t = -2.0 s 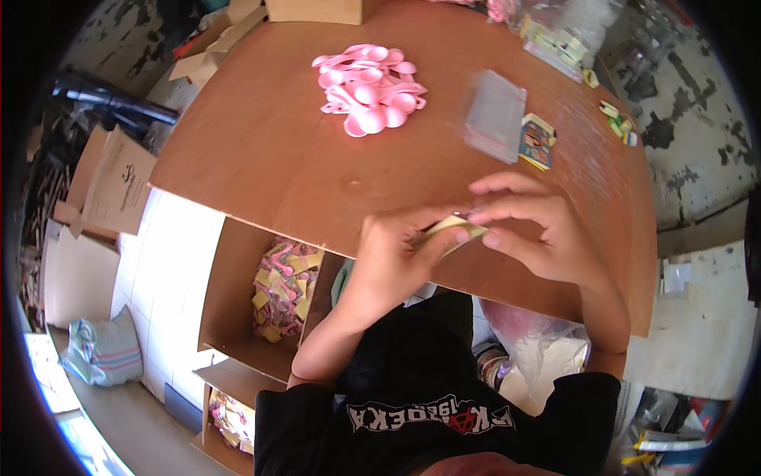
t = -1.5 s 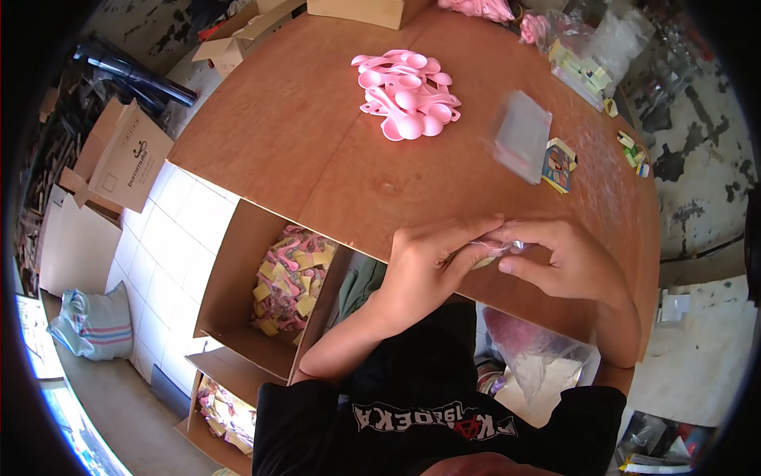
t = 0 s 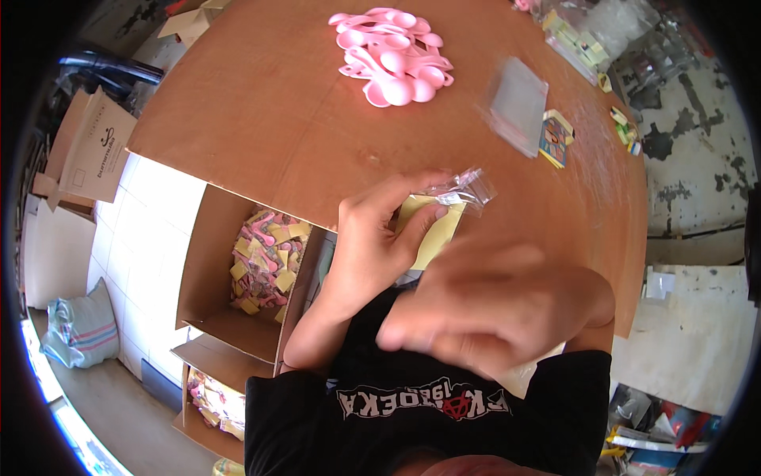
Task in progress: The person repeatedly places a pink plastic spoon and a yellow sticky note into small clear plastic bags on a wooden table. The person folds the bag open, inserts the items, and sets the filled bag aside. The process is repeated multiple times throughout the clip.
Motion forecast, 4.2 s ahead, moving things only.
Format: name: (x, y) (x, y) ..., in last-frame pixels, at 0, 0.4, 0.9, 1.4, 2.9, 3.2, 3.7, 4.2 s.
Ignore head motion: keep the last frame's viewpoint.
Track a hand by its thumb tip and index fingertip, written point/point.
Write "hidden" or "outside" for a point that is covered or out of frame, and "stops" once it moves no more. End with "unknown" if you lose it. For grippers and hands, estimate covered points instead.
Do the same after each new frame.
yellow paper card: (433, 231) (395, 221) (425, 216) (475, 216) (498, 228) (498, 239) (496, 250) (501, 213)
clear plastic bag: (442, 217) (403, 204) (435, 192) (485, 202) (514, 206) (511, 220) (522, 235) (514, 187)
pink plastic spoon: hidden hidden (511, 69) (565, 144) (514, 195) (514, 209) (514, 227) (515, 178)
left hand: (434, 211)/(439, 180) (398, 195)/(389, 153) (436, 185)/(424, 135) (481, 198)/(480, 146) (506, 198)/(508, 141) (505, 207)/(513, 161) (502, 218)/(523, 182) (516, 164)/(507, 121)
right hand: (419, 343)/(403, 331) (445, 60)/(439, 43) (535, 64)/(527, 54) (603, 135)/(591, 118) (540, 170)/(546, 160) (543, 175)/(553, 166) (575, 189)/(587, 191) (605, 157)/(612, 149)

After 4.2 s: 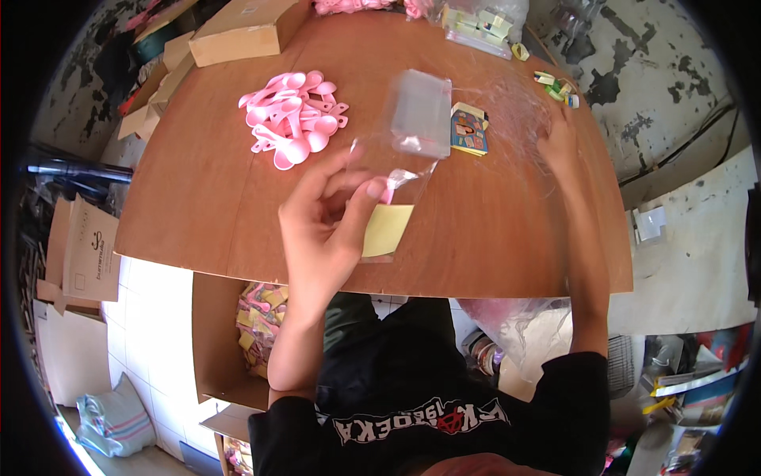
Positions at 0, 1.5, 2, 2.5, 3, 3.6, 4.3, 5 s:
yellow paper card: (384, 230) (396, 221) (397, 230) (394, 233) (310, 361) hidden hidden hidden
clear plastic bag: (389, 202) (395, 205) (398, 224) (395, 229) (316, 360) hidden hidden hidden
pink plastic spoon: (386, 194) (402, 185) (401, 193) (397, 195) (331, 351) hidden hidden hidden
left hand: (379, 183)/(363, 147) (371, 186)/(375, 174) (367, 202)/(377, 185) (367, 209)/(375, 193) (305, 345)/(314, 332) (351, 339)/(352, 329) (395, 345)/(376, 344) (381, 151)/(390, 139)
right hand: (533, 124)/(539, 113) (423, 179)/(414, 168) (429, 192)/(416, 191) (421, 207)/(411, 195) (422, 182)/(419, 182) (443, 109)/(443, 107) (509, 99)/(505, 95) (419, 126)/(419, 126)

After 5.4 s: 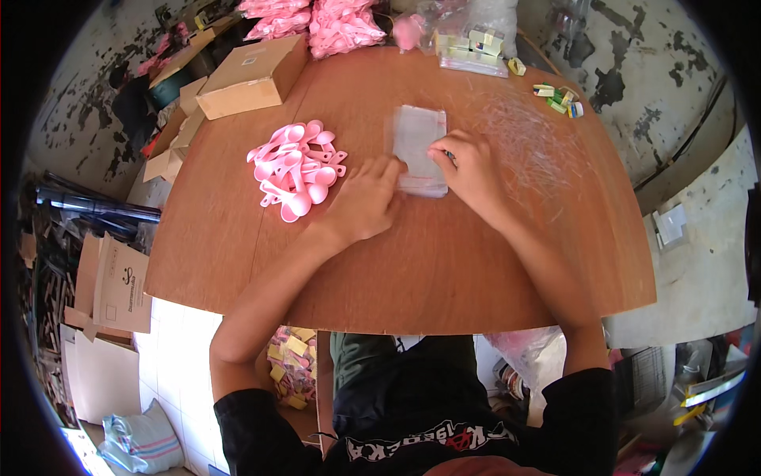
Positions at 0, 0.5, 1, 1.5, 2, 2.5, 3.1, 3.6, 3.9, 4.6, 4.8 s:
clear plastic bag: (416, 152) (413, 162) (391, 173) (423, 219) (422, 224) (417, 224) (413, 223) (414, 222) (416, 220) (409, 219) (413, 202)
yellow paper card: hidden (465, 163) (463, 166) (445, 166) (449, 178) (443, 180) (443, 181) (443, 179) (451, 171) (455, 184) (442, 218)
left hand: (399, 197)/(402, 169) (407, 194)/(409, 190) (387, 168)/(392, 164) (417, 207)/(423, 206) (419, 212)/(425, 209) (417, 217)/(424, 203) (416, 213)/(422, 190) (415, 213)/(421, 182) (411, 208)/(414, 176) (412, 211)/(415, 202) (415, 200)/(413, 186)
right hand: (433, 156)/(437, 154) (472, 183)/(470, 169) (481, 180)/(480, 174) (485, 163)/(484, 154) (487, 172)/(487, 165) (483, 172)/(483, 165) (483, 166)/(478, 165) (484, 166)/(478, 164) (492, 164)/(486, 161) (488, 170)/(476, 173) (460, 195)/(444, 196)

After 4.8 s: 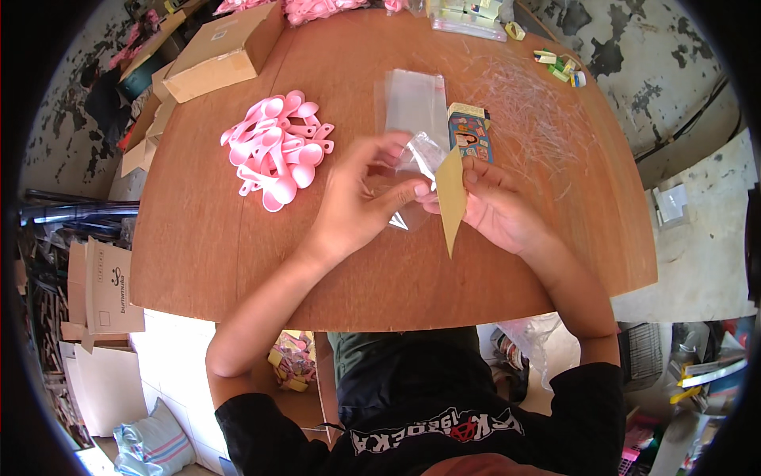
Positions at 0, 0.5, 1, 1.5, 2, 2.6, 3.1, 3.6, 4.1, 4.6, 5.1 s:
clear plastic bag: (415, 181) (421, 173) (427, 192) (414, 193) (421, 200) (436, 200) (411, 234) (422, 229) (399, 218) (396, 222) (392, 227)
yellow paper card: (451, 200) (472, 178) (467, 148) (443, 167) (427, 190) (413, 215) (400, 240) (397, 249) (389, 227) (384, 230) (386, 235)
pink plastic spoon: (270, 182) (270, 182) (270, 182) (270, 182) (270, 182) (270, 182) (270, 182) (315, 166) (494, 140) (477, 164) (471, 188)
left hand: (420, 180)/(417, 164) (422, 184)/(416, 138) (419, 196)/(419, 146) (408, 193)/(411, 141) (417, 199)/(420, 152) (432, 210)/(442, 169) (436, 246)/(455, 181) (431, 264)/(464, 201) (424, 227)/(432, 183) (421, 236)/(426, 188) (422, 240)/(431, 181)
right hand: (471, 174)/(452, 174) (487, 161)/(459, 162) (516, 149)/(510, 147) (492, 156)/(491, 155) (470, 176)/(470, 170) (435, 224)/(422, 203) (373, 158)/(356, 139) (331, 136)/(321, 127) (500, 138)/(483, 141) (496, 171)/(486, 153) (486, 188)/(479, 176)

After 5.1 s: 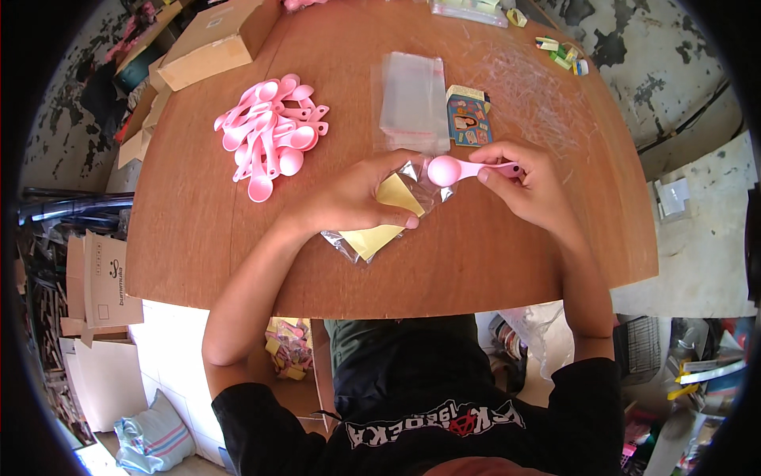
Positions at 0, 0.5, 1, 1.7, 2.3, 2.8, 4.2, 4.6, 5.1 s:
clear plastic bag: (388, 211) (385, 221) (397, 220) (400, 240) (407, 246) (420, 228) (428, 185) (413, 220) (403, 233)
yellow paper card: (380, 219) (381, 226) (390, 232) (380, 267) (385, 273) (391, 256) (425, 204) (414, 248) (405, 261)
pink plastic spoon: (470, 170) (464, 176) (457, 169) (434, 204) (443, 217) (446, 204) (441, 191) (413, 208) (402, 220)
left hand: (418, 224)/(428, 163) (434, 206)/(438, 183) (435, 197)/(440, 182) (437, 208)/(446, 174) (439, 229)/(452, 201) (443, 214)/(448, 183) (436, 220)/(416, 135) (409, 215)/(410, 191) (366, 207)/(376, 189)
right hand: (485, 171)/(478, 158) (479, 172)/(474, 152) (476, 165)/(493, 134) (455, 185)/(460, 173) (467, 194)/(471, 186) (479, 182)/(477, 175) (451, 141)/(452, 136) (444, 179)/(433, 156) (432, 203)/(419, 189)

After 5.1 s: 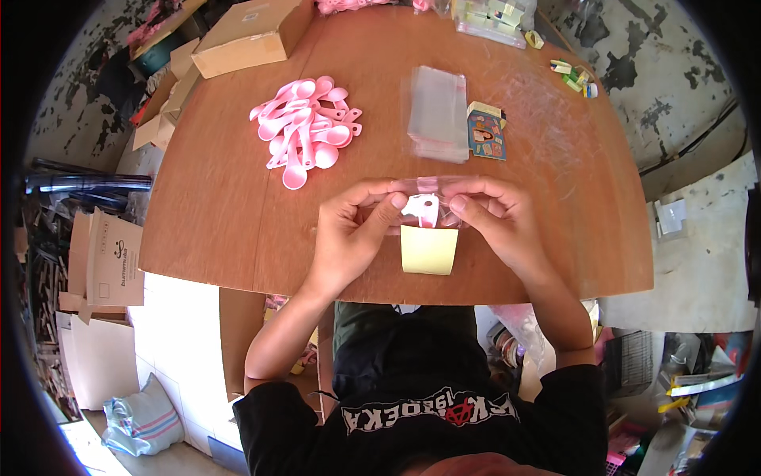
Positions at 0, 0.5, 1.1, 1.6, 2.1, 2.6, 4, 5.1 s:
clear plastic bag: (428, 226) (421, 240) (372, 367) hidden hidden hidden hidden hidden
yellow paper card: (428, 250) (420, 256) (359, 371) hidden hidden hidden hidden hidden
pink plastic spoon: (428, 214) (421, 221) (383, 355) hidden hidden hidden hidden hidden
clear plastic bag: hidden hidden (440, 111) (436, 113) (378, 181) (382, 216) (369, 236) (371, 231)
yellow paper card: hidden hidden (485, 132) (485, 132) (485, 132) (484, 133) (413, 192) (414, 174)
left hand: (399, 200)/(407, 186) (390, 215)/(404, 207) (365, 356)/(369, 342) (341, 319)/(338, 300) (369, 254)/(372, 232) (371, 230)/(372, 219) (377, 225)/(383, 221) (371, 220)/(381, 209)
right hand: (455, 202)/(444, 190) (461, 213)/(443, 207) (456, 233)/(452, 207) (443, 146)/(444, 143) (412, 219)/(415, 217) (492, 152)/(493, 141) (456, 162)/(456, 162) (470, 171)/(469, 170)

